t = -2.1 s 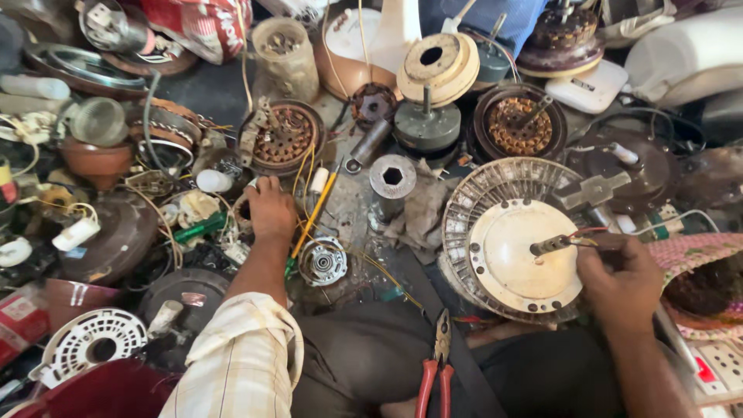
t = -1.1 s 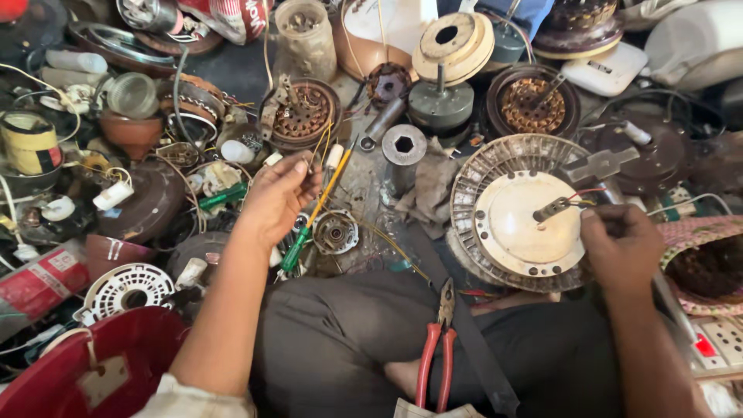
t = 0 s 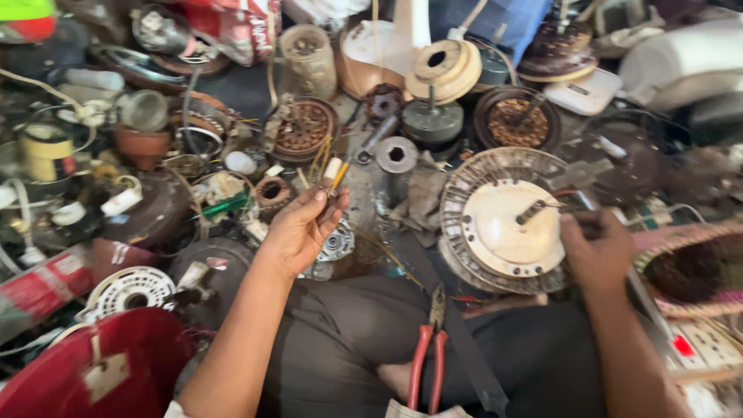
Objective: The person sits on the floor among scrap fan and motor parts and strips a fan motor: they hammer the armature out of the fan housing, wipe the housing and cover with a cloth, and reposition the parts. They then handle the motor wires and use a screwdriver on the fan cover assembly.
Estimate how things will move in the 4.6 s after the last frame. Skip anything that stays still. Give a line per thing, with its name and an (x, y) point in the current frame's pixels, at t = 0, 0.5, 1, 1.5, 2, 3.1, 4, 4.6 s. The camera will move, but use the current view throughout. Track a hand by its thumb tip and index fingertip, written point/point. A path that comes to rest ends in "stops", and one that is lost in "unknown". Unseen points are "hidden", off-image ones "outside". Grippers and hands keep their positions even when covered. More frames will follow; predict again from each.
small metal screw: (329, 196) (479, 248) (475, 320) (497, 322) (503, 310) (448, 295) stops
left hand: (321, 195)/(331, 185) (466, 251)/(474, 242) (470, 325)/(473, 316) (501, 329)/(500, 311) (494, 315)/(499, 301) (444, 292)/(450, 289) stops
right hand: (567, 218)/(575, 220) (530, 271)/(525, 253) (495, 327)/(480, 315) (513, 326)/(499, 313) (521, 321)/(511, 302) (528, 284)/(530, 268) stops

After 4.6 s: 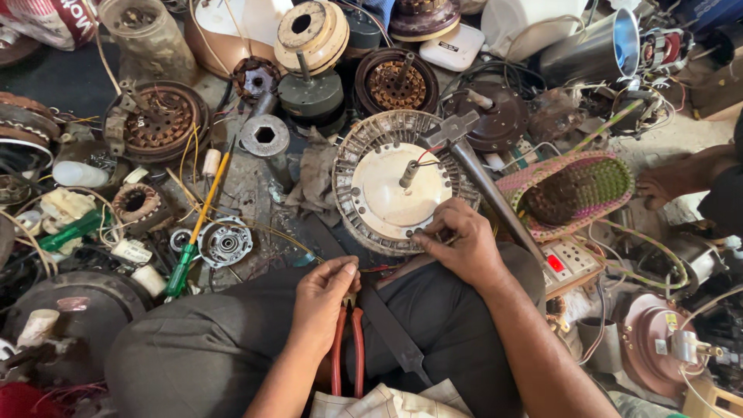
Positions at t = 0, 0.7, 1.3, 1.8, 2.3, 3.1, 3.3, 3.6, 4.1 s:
right hand: (420, 240)/(427, 228) (424, 241)/(424, 225) (425, 235)/(427, 222) (428, 232)/(426, 221) (427, 233)/(426, 221) (426, 231)/(432, 218) (450, 189)/(461, 176) (449, 174)/(457, 169) (452, 174)/(462, 169)

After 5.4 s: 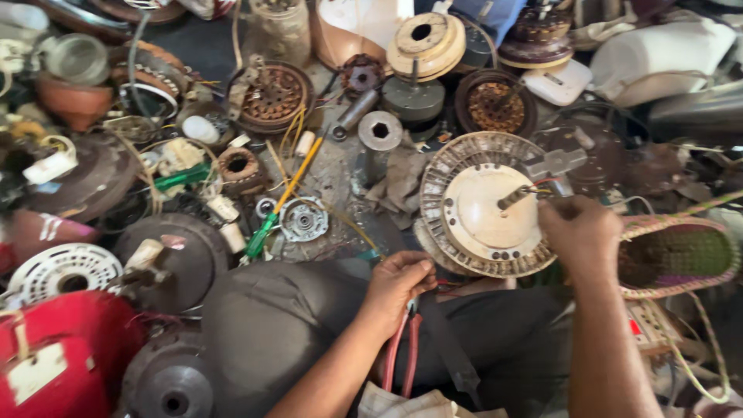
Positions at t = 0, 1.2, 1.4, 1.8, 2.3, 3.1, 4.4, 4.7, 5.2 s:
cream fan motor cover with shaft and wires: (493, 210) (493, 210) (493, 210) (493, 210) (494, 210) (489, 213) (490, 239) (498, 248) (513, 228)
small metal screw: (431, 265) (447, 273) (453, 284) (451, 279) hidden hidden hidden hidden hidden
left hand: (424, 264)/(427, 260) (441, 273)/(441, 269) (443, 280)/(446, 277) (445, 278)/(447, 274) (447, 244)/(424, 213) (455, 241)/(432, 205) (313, 142)/(312, 132) (319, 139)/(319, 141) (319, 143)/(307, 136)
right hand: (544, 207)/(555, 205) (486, 291)/(489, 280) (465, 301)/(467, 294) (462, 291)/(463, 282) (553, 236)/(558, 231) (544, 206)/(544, 205) (539, 238)/(548, 235) (549, 245)/(556, 245) (555, 221)/(562, 224)

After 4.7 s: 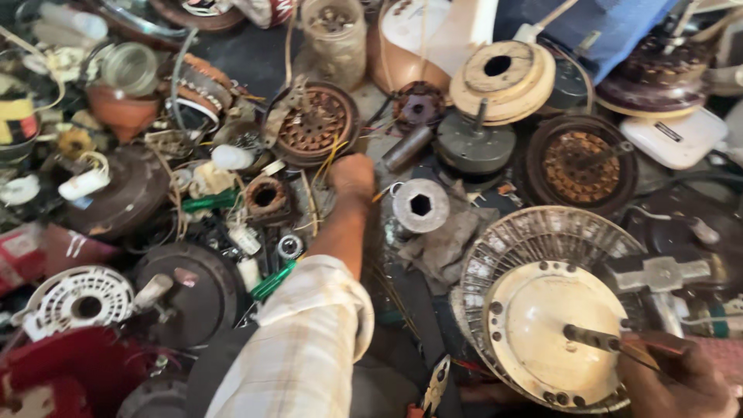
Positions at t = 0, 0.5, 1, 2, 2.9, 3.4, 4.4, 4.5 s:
cream fan motor cover with shaft and wires: (555, 334) (579, 311) (573, 317) (563, 312) (550, 286) (567, 342) (560, 329) (560, 331)
left hand: (364, 166)/(364, 167) (361, 176)/(349, 167) (316, 194)/(319, 194) (296, 179)/(299, 178) (353, 321)/(357, 295) outside (485, 304)/(484, 293) (489, 307)/(489, 298)
right hand: (627, 348)/(636, 349) (640, 315)/(649, 320) (652, 331)/(655, 326) (636, 325)/(643, 320) (616, 285)/(627, 290) outside/(482, 403) (627, 362)/(631, 354) (628, 363)/(631, 354)

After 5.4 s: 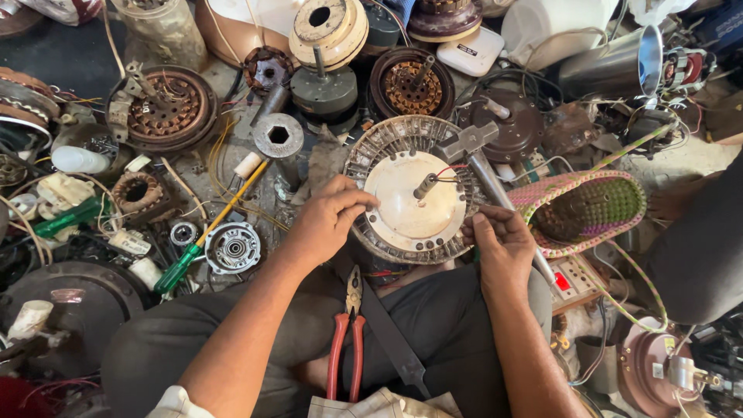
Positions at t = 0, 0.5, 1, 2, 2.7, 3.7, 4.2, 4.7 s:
left hand: (367, 211)/(369, 203) (368, 212)/(367, 203) (367, 212)/(363, 201) (371, 189)/(376, 169) (373, 196)/(375, 173) (362, 191)/(375, 172) stops
right hand: (479, 216)/(481, 210) (482, 216)/(483, 208) (479, 175)/(480, 164) (493, 208)/(496, 201) (470, 189)/(475, 180) (466, 191)/(472, 187) (462, 191)/(466, 191) (463, 192)/(467, 192)

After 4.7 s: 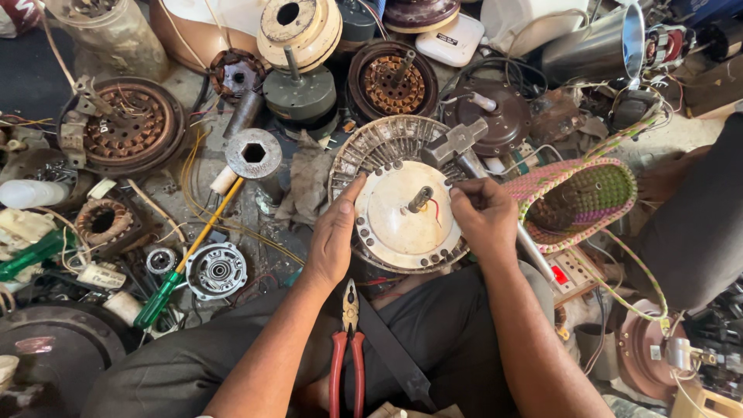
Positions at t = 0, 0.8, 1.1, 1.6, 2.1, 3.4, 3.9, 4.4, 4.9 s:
cream fan motor cover with shaft and wires: (407, 212) (408, 212) (410, 214) (418, 207) (421, 204) (414, 198) (407, 210) stops
left hand: (346, 202)/(361, 178) (347, 203)/(360, 179) (350, 203)/(361, 179) (386, 220)/(362, 172) (390, 219)/(365, 169) (183, 211)/(185, 210) (184, 215)/(189, 219) (182, 220)/(186, 224) (188, 213)/(184, 211)
right hand: (455, 190)/(459, 190) (459, 188)/(460, 189) (456, 188)/(462, 192) (459, 184)/(464, 185) (461, 183)/(464, 182) (420, 187)/(421, 167) (415, 204)/(439, 177) (521, 198)/(530, 187) (508, 195)/(514, 186)

